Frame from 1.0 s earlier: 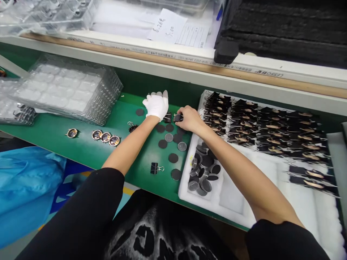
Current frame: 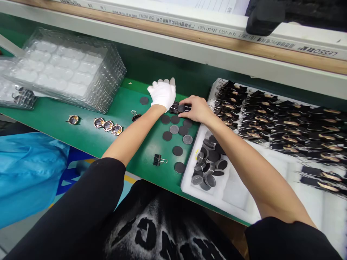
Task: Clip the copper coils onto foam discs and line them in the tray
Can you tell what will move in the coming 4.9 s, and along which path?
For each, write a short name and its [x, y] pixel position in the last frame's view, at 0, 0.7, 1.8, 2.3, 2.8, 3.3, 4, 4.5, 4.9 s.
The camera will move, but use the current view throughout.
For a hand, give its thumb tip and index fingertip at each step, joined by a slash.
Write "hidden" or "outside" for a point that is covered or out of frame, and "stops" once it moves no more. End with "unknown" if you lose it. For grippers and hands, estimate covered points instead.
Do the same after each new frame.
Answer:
copper coil with black foam discs and clips: [181, 108] [179, 109] [231, 152] [324, 190] [317, 185] [334, 200] stops
black foam disc: hidden hidden hidden hidden hidden hidden [215, 158] [231, 170] [199, 154]
black binder clip: [136, 117] [136, 117] [136, 117] [136, 117] [136, 117] [136, 117] [142, 121] [151, 123] [157, 144]
left hand: [169, 87]/[171, 80] [169, 86]/[169, 82] [204, 127]/[203, 131] [190, 134]/[190, 133] [177, 142]/[177, 140] [125, 126]/[127, 115] [140, 118]/[136, 122] [148, 116]/[147, 124] [152, 132]/[147, 134]
right hand: [179, 115]/[178, 104] [177, 115]/[177, 104] [235, 160]/[235, 155] [336, 198]/[328, 189] [326, 193]/[321, 185] [310, 202]/[319, 191] [218, 176]/[213, 165] [232, 173]/[233, 165] [199, 154]/[199, 150]

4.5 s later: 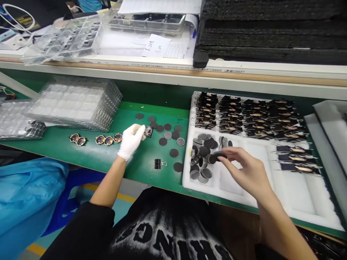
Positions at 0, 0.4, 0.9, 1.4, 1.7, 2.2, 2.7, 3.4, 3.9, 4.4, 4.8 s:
black foam disc: [216, 157] [188, 148] [181, 148] [178, 147] [177, 143] [180, 147] [188, 147] [191, 152] [193, 151] [196, 144] [196, 145]
copper coil ring: [118, 137] [118, 137] [127, 138] [149, 135] [176, 143] [181, 147] [189, 147] [192, 150] [193, 149] [196, 143] [196, 144]
black binder clip: [148, 131] [155, 148] [154, 148] [154, 148] [154, 148] [154, 148] [165, 146] [184, 142] [182, 146] [188, 147] [188, 148]
left hand: [144, 127]/[145, 134] [150, 139]/[146, 143] [132, 140]/[126, 136] [149, 132]/[151, 131] [172, 136]/[179, 136] [180, 150]/[178, 130] [158, 143]/[149, 147] [173, 145]/[169, 151] [176, 154]/[163, 157] [181, 155]/[169, 162] [178, 153]/[174, 162]
right hand: [217, 158]/[217, 152] [187, 147]/[188, 145] [184, 147]/[181, 143] [182, 150]/[179, 145] [186, 152]/[177, 145] [182, 153]/[179, 142] [189, 146]/[186, 150] [192, 151]/[186, 151] [195, 149]/[190, 152] [197, 142]/[193, 145] [197, 141]/[193, 145]

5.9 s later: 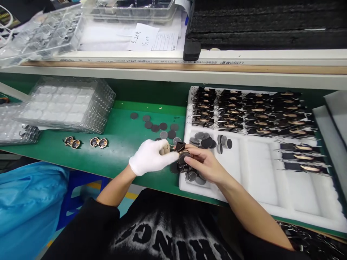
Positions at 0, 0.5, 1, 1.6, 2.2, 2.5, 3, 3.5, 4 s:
black foam disc: [184, 159] [184, 161] [187, 157] [187, 159] [184, 153] [189, 155] [194, 160] [249, 174] [305, 173]
copper coil ring: [184, 157] [184, 160] [187, 156] [188, 157] [184, 147] [189, 150] [193, 157] [248, 172] [306, 172]
black binder clip: [183, 167] [188, 169] hidden hidden [196, 149] [200, 154] [206, 161] [266, 179] [322, 175]
black binder clip: [179, 147] [179, 150] [175, 156] [179, 158] [177, 153] [181, 155] [185, 158] [242, 172] [293, 172]
left hand: [174, 149]/[165, 156] [174, 154]/[165, 157] [167, 157]/[165, 164] [172, 158]/[169, 162] [176, 150]/[177, 147] [180, 151]/[181, 154] [192, 163]/[178, 167] [214, 182]/[216, 159] [190, 164]/[192, 156]
right hand: [183, 158]/[179, 162] [184, 160]/[179, 164] [184, 159]/[181, 157] [187, 162]/[182, 162] [188, 155]/[189, 142] [192, 157]/[190, 150] [205, 164]/[200, 156] [263, 185]/[261, 172] [320, 179]/[312, 169]

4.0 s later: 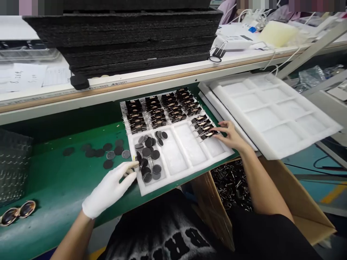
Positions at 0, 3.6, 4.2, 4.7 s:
handful of black binder clips: hidden [267, 183] [293, 195] [237, 163]
left hand: [134, 172]/[138, 164] [272, 178]/[265, 178] [289, 184]/[287, 184] unknown
right hand: [212, 135]/[209, 131] [271, 180]/[272, 180] [287, 197]/[293, 200] [225, 170]/[233, 166]

